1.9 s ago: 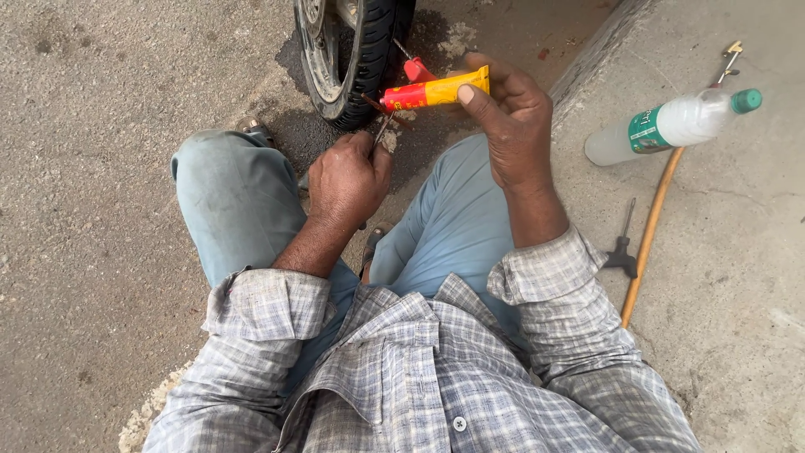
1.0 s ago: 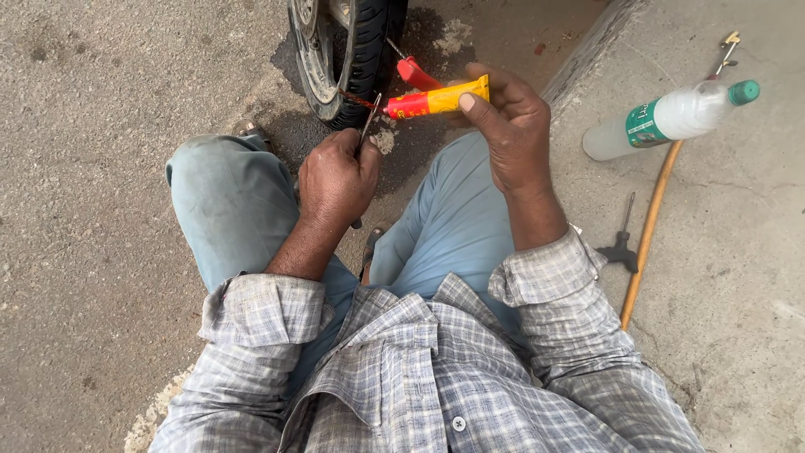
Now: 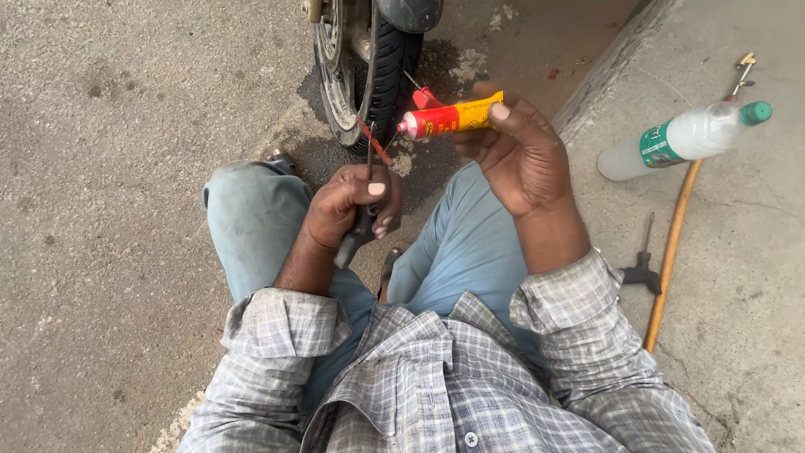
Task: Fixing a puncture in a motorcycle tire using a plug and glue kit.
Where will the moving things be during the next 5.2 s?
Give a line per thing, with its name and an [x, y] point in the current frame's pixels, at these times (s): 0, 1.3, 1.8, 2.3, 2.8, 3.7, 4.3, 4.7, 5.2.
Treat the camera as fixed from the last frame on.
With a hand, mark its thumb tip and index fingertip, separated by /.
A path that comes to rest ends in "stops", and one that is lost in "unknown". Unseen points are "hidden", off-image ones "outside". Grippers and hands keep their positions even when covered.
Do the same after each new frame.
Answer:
red and yellow glue tube: [453, 118] [404, 115] [432, 121] [415, 167] [415, 161] [423, 161] [426, 159] [426, 159] [432, 165]
dark grey T-handle plug insertion tool: [361, 224] [336, 238] [332, 234] [356, 211] [354, 154] [351, 166] [349, 176] [348, 170] [356, 173]
reddish tire plug strip: [374, 142] [337, 143] [330, 137] [344, 112] [356, 122] [357, 119] [349, 117] [349, 116] [358, 122]
left hand: [375, 188]/[378, 213] [338, 193]/[336, 221] [331, 185]/[331, 213] [360, 145]/[365, 165] [373, 147]/[361, 168] [382, 153]/[364, 166] [391, 166]/[379, 136] [385, 154]/[371, 163] [389, 162]/[383, 161]
right hand: [500, 111]/[479, 90] [459, 108]/[450, 75] [471, 119]/[459, 100] [448, 163]/[429, 150] [448, 163]/[437, 147] [452, 166]/[447, 144] [455, 166]/[452, 144] [456, 166]/[450, 144] [459, 171]/[453, 152]

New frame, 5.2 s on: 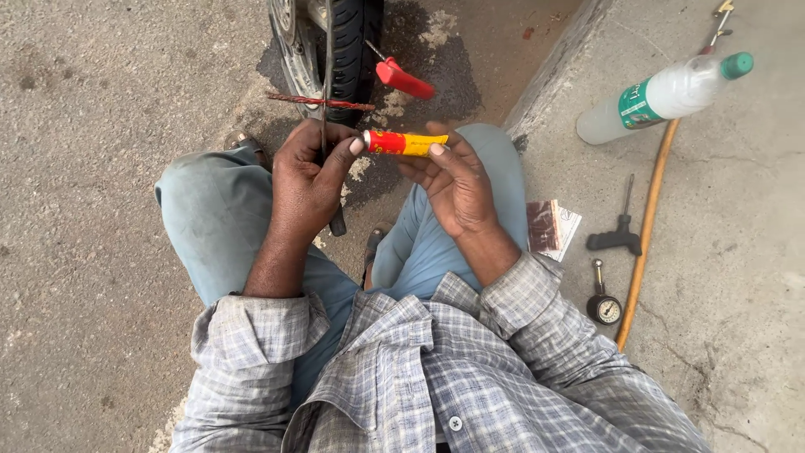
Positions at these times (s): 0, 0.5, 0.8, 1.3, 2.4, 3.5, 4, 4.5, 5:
red and yellow glue tube: [405, 143] [576, 177] [585, 184] [575, 169] stops
red T-handle reamer: [401, 78] [401, 78] [401, 78] [401, 78] [335, 54] [335, 46] [352, 49] [558, 137] [585, 175]
dark grey T-handle plug insertion tool: [326, 157] [320, 180] [320, 180] [286, 90] [321, 107] [316, 101] [322, 110] [305, 35] [307, 38]
reddish tire plug strip: [322, 102] [298, 87] [290, 84] hidden [264, 25] [275, 15] [288, 9] [296, 13] [303, 17]
left hand: [360, 143]/[354, 142] [342, 123]/[338, 126] [333, 119]/[331, 126] [258, 2]/[267, 23] [303, 30]/[311, 41] [319, 32]/[305, 40] [319, 28]/[305, 38] [336, 23]/[293, 22] [329, 30]/[292, 27]
right hand: [437, 147]/[429, 126] [606, 179]/[604, 178] [623, 181]/[624, 180] [375, 117]/[382, 50] [343, 55]/[353, 58] [343, 57]/[357, 63] [346, 34]/[359, 45] [544, 131]/[557, 130] [432, 140]/[440, 96]

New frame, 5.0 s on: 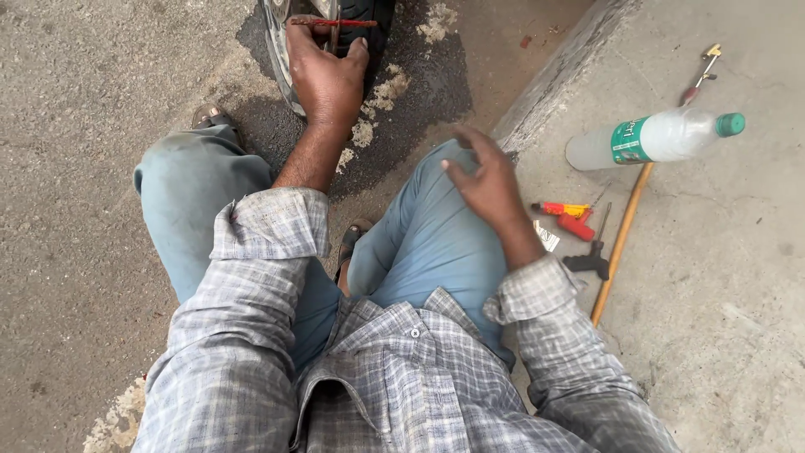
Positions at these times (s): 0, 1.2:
dark grey T-handle plug insertion tool: [333, 44] [438, 109]
reddish tire plug strip: [333, 23] [399, 42]
left hand: [357, 40]/[321, 30] [423, 60]/[435, 77]
right hand: [443, 166]/[456, 125] [422, 112]/[430, 84]

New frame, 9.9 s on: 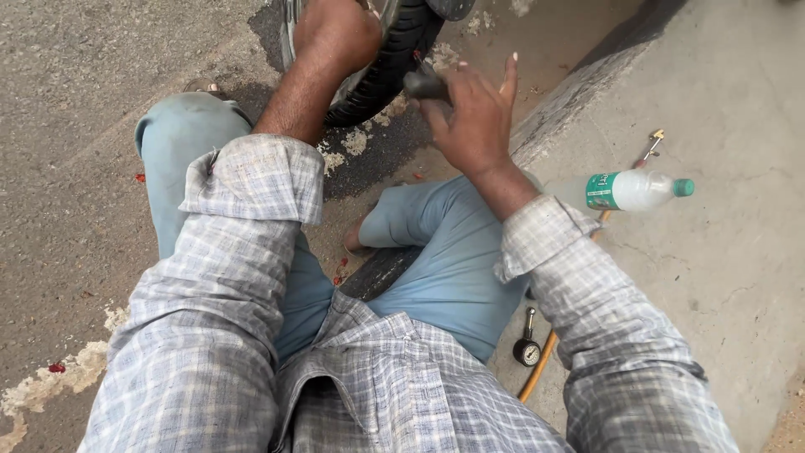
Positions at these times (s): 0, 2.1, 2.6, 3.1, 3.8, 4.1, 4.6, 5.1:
dark grey T-handle plug insertion tool: [425, 84] [528, 354] [540, 329] [545, 323] stops
black T-handle plug insertion tool: hidden [540, 306] [540, 306] [531, 301] [506, 261] [420, 250] [404, 216] [410, 218]
reddish tire plug strip: [418, 57] [492, 72] stops
white card of plug strips: hidden [508, 282] [508, 282] [508, 282] [508, 282] [508, 282] [504, 279] [570, 221]
right hand: [422, 96]/[438, 76] [492, 367]/[490, 354] [500, 340]/[497, 328] [547, 303]/[549, 305] [560, 267]/[568, 262] [543, 271]/[550, 269] [519, 280]/[532, 281] [576, 248]/[593, 246]

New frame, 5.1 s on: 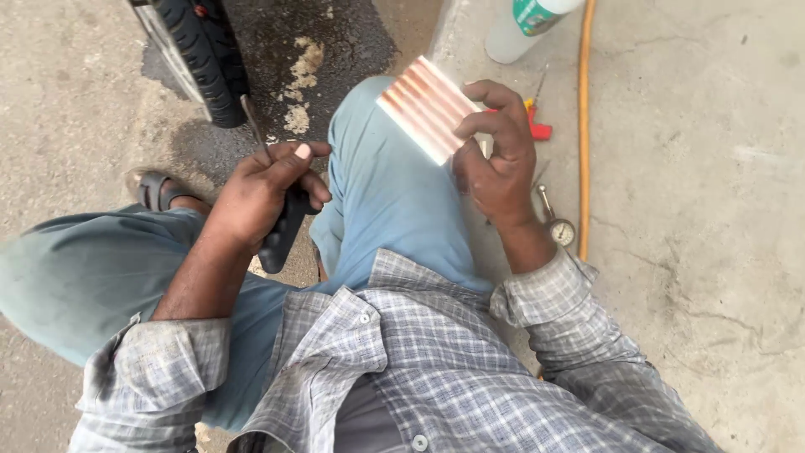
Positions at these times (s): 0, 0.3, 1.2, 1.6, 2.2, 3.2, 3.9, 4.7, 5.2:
black T-handle plug insertion tool: [284, 220] [264, 218] [262, 222] [288, 232] [293, 229] [283, 235] [293, 234] [266, 225] [258, 195]
white card of plug strips: [429, 109] [306, 139] [270, 157] [255, 136] [273, 135] [279, 164] [292, 192] [276, 184] [248, 127]
brown tire plug strip: hidden hidden hidden hidden hidden hidden [298, 178] [282, 163] [418, 204]
left hand: [302, 146]/[327, 156] [273, 146]/[277, 150] [241, 145]/[250, 142] [280, 147]/[277, 154] [275, 153]/[272, 159] [281, 159]/[274, 151] [278, 169]/[280, 172] [262, 156]/[270, 165] [211, 116]/[222, 123]
right hand: [457, 135]/[463, 126] [353, 161]/[338, 158] [287, 126]/[280, 122] [275, 136]/[274, 130] [292, 119]/[290, 120] [284, 159]/[285, 151] [310, 177]/[304, 169] [287, 167]/[306, 171] [425, 218]/[425, 224]

